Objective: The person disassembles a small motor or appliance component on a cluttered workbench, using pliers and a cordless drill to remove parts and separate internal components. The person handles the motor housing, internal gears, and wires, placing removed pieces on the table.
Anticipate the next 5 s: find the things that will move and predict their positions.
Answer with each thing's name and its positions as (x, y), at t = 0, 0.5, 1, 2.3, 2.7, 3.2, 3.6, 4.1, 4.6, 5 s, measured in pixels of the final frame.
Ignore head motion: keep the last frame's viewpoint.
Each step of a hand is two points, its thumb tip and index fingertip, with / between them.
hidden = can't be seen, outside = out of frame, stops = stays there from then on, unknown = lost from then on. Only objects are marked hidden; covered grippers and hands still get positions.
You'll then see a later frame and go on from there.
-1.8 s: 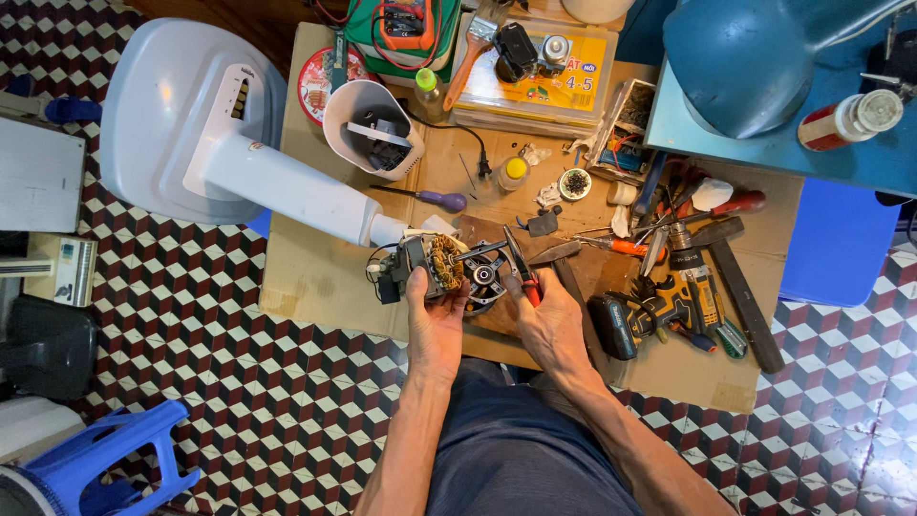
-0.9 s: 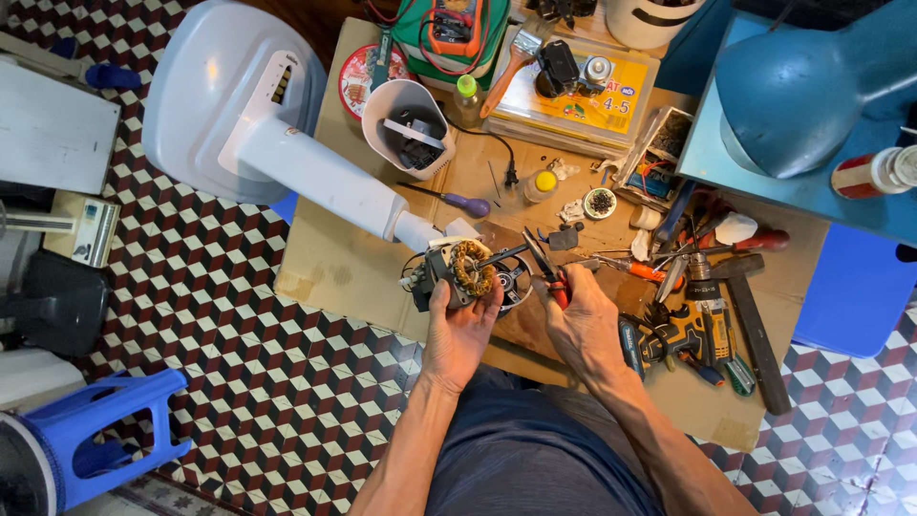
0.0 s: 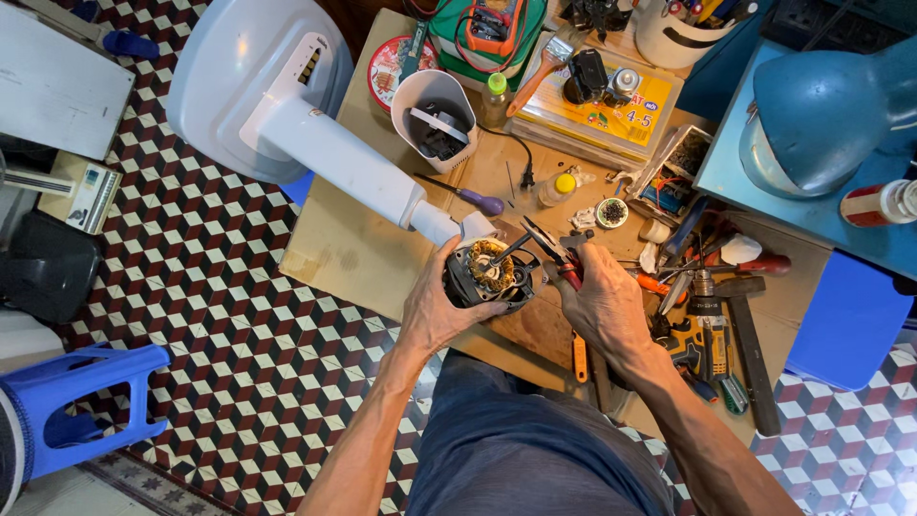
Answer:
fan motor with copper coils and gearbox: (480, 274) (471, 273) (466, 255) (458, 260) (457, 264) (456, 268) (449, 270) (440, 277) stops
red and black pliers: (556, 255) (539, 253) (551, 298) (534, 293) (513, 289) (507, 290) (500, 294) (538, 307) (497, 289) (497, 283)
left hand: (504, 310)/(454, 234) (488, 311)/(459, 236) (460, 284)/(479, 223) (442, 296)/(472, 241) (438, 302)/(469, 223) (442, 307)/(470, 226) (436, 310)/(460, 231) (430, 313)/(444, 236) (426, 326)/(437, 240) (435, 316)/(440, 238)
right hand: (549, 270)/(569, 248) (538, 272)/(560, 265) (528, 299)/(536, 322) (521, 299)/(535, 316) (508, 320)/(536, 310) (510, 320)/(536, 304) (504, 328)/(530, 294) (517, 311)/(524, 303) (479, 298)/(469, 290) (476, 294)/(468, 287)

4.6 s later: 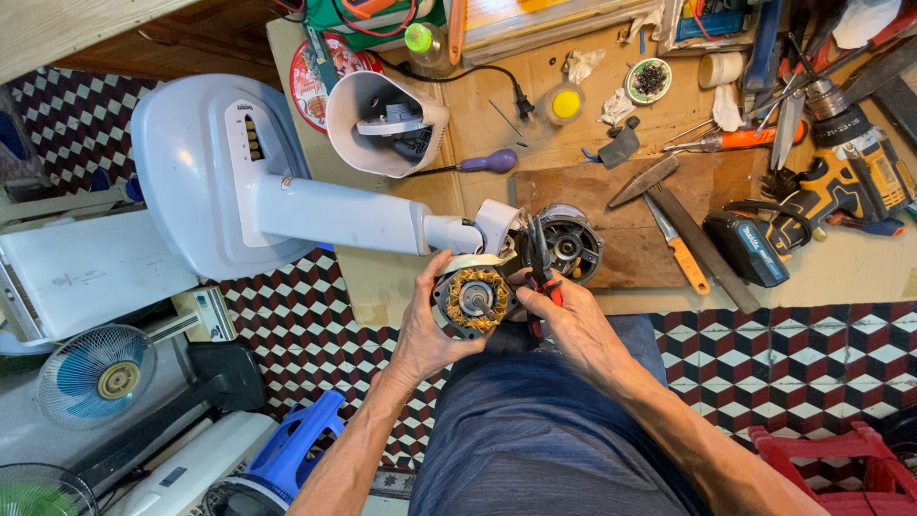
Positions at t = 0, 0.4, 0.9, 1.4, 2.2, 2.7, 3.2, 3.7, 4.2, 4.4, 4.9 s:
fan motor with copper coils and gearbox: (471, 297) (471, 294) (471, 287) (477, 259) (442, 241) (441, 244) (433, 264) (405, 289) (429, 271) (435, 270) (439, 268)
red and black pliers: (539, 269) (535, 265) (542, 270) (633, 227) (625, 244) stops
left hand: (489, 340)/(446, 252) (491, 331)/(447, 251) (491, 326)/(441, 248) (481, 266)/(454, 222) (384, 244)/(449, 222) (404, 270)/(427, 238) (364, 248)/(416, 219) (345, 264)/(414, 239) (369, 262)/(412, 236) (379, 265)/(414, 239) (372, 255)/(446, 228)
right hand: (525, 292)/(510, 282) (519, 291)/(508, 282) (526, 290)/(514, 283) (625, 250)/(649, 241) (539, 314)/(561, 278) (476, 274)/(484, 238) (461, 297)/(480, 242) (451, 332)/(454, 284) (476, 273)/(466, 269) (491, 242)/(485, 247) (488, 222)/(487, 237)

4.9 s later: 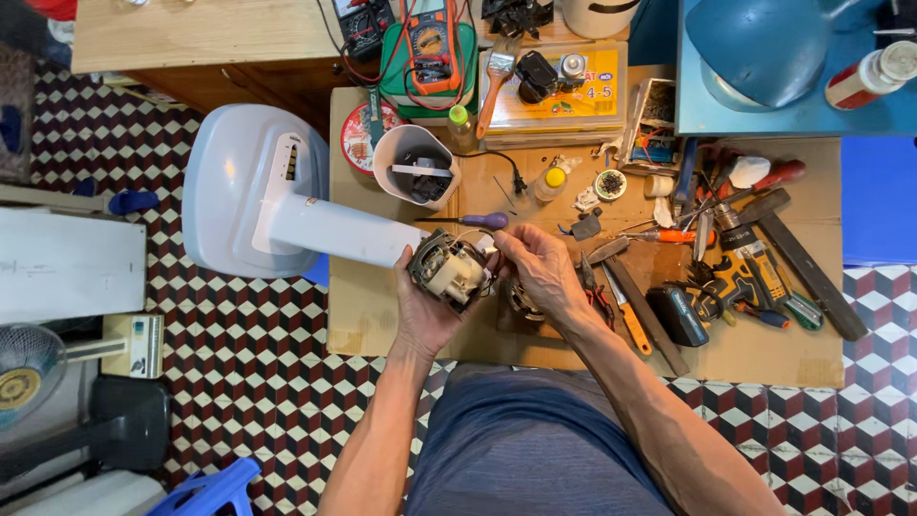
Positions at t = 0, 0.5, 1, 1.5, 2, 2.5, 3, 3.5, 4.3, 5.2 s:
fan motor with copper coils and gearbox: (450, 271) (451, 253) (447, 246) (436, 247) (457, 232) (462, 235) (459, 238) (460, 239) stops
yellow and black cordless drill: (728, 275) (728, 275) (728, 275) (728, 275) (729, 274) (842, 358) (658, 304) (642, 287) (650, 280) (658, 271)
left hand: (402, 246)/(461, 242) (402, 249)/(451, 239) (400, 246)/(453, 232) (391, 236)/(439, 232) (408, 228)/(460, 221) (409, 218)/(470, 218) (405, 222)/(462, 220) (407, 222)/(461, 220) (408, 222)/(463, 224) (418, 224)/(461, 222)
right hand: (500, 234)/(495, 249) (506, 241)/(507, 220) (487, 279)/(508, 240) (720, 304)/(731, 303) (698, 277)/(702, 282) (739, 359)/(749, 342) (621, 338)/(617, 324) (605, 314)/(609, 290) (614, 312)/(617, 303) (620, 304)/(619, 296)

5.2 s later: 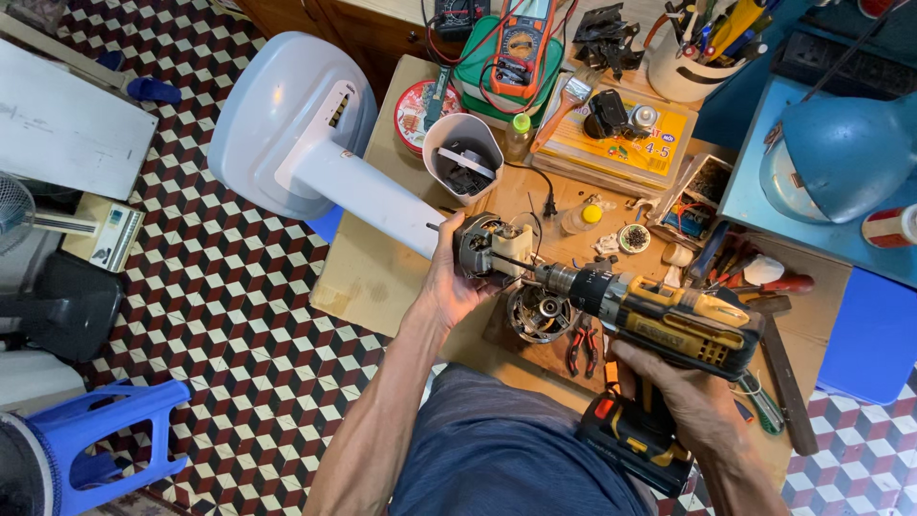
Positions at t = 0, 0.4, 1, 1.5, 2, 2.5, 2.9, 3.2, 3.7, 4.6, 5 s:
fan motor with copper coils and gearbox: (491, 248) (489, 249) (484, 253) (483, 251) (482, 242) (483, 222) (489, 213) (490, 218) (491, 222) (505, 223) (503, 221)
yellow and black cordless drill: (666, 334) (661, 334) (654, 332) (651, 329) (651, 330) (646, 333) (637, 351) (653, 345) (639, 323) (651, 323) (651, 316)
left hand: (455, 214)/(492, 228) (454, 216)/(492, 230) (449, 218)/(486, 233) (448, 218)/(484, 233) (443, 211)/(481, 227) (438, 206)/(489, 220) (446, 199)/(496, 206) (445, 197)/(488, 210) (446, 200)/(492, 218) (468, 191)/(496, 209) (469, 188)/(496, 212)
right hand: (623, 352)/(622, 344) (616, 348)/(618, 347) (608, 346)/(609, 346) (604, 342)/(607, 344) (602, 339)/(594, 341) (601, 347)/(599, 353) (598, 372)/(606, 356) (611, 360)/(612, 368) (597, 330)/(598, 335) (615, 328)/(605, 325) (625, 317)/(616, 305)

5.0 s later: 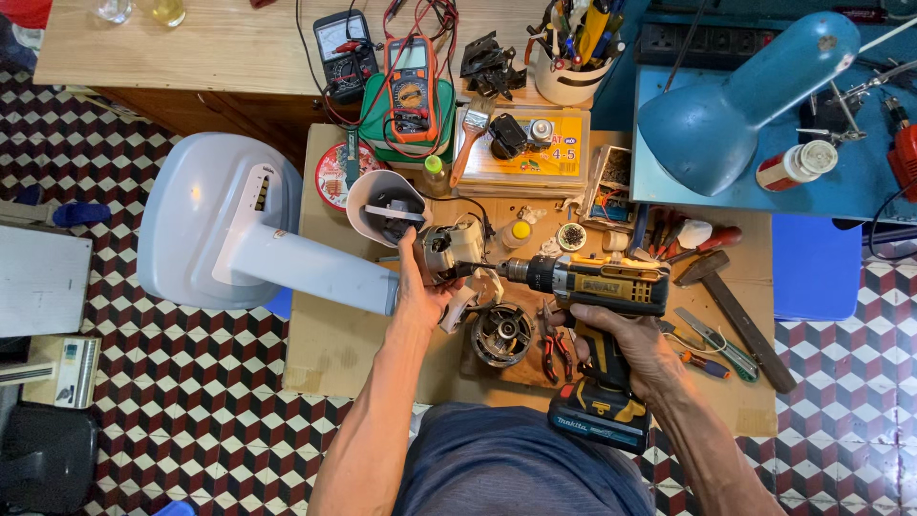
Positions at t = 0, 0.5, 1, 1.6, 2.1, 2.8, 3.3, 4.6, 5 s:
fan motor with copper coils and gearbox: (450, 249) (453, 251) (448, 252) (446, 252) (447, 257) (449, 257) (446, 252) (422, 275) (412, 278)
yellow and black cordless drill: (602, 302) (607, 300) (605, 298) (601, 300) (600, 300) (602, 300) (598, 310) (592, 315) (585, 313)
left hand: (408, 229)/(442, 242) (412, 230)/(442, 244) (407, 230)/(443, 241) (404, 229)/(439, 235) (405, 235)/(439, 243) (407, 237)/(440, 246) (401, 237)/(440, 246) (401, 248)/(452, 256) (407, 267)/(448, 262)
right hand: (578, 311)/(568, 301) (583, 309)/(573, 303) (580, 309)/(569, 316) (573, 308)/(570, 315) (571, 306)/(567, 308) (573, 308)/(571, 313) (572, 323)/(565, 318) (560, 344)/(557, 326) (554, 342)/(555, 343)

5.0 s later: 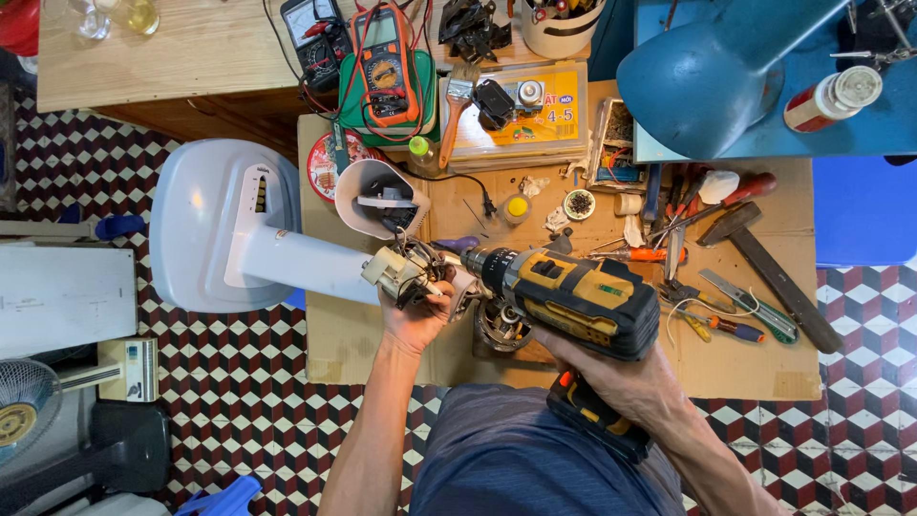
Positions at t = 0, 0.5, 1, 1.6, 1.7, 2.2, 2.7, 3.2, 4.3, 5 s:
fan motor with copper coils and gearbox: (403, 272) (413, 272) (417, 273) (417, 277) (416, 277) (410, 279) (413, 276) (415, 273) (422, 246) (407, 245)
yellow and black cordless drill: (576, 307) (562, 315) (560, 316) (541, 339) (540, 338) (534, 336) (529, 322) (528, 323) (601, 334) (681, 337)
left hand: (397, 262)/(438, 252) (375, 250)/(431, 251) (372, 255)/(426, 254) (372, 252)/(416, 242) (374, 253)/(414, 244) (366, 259)/(411, 249) (373, 255)/(417, 249) (375, 253)/(417, 246) (384, 241)/(433, 230) (365, 235)/(419, 228)
right hand: (542, 341)/(546, 339) (532, 354)/(531, 332) (533, 353)/(532, 329) (539, 371)/(523, 302) (545, 377)/(535, 291) (523, 373)/(521, 293) (513, 357)/(522, 288) (509, 358)/(520, 291) (567, 362)/(568, 351) (664, 328)/(656, 319)

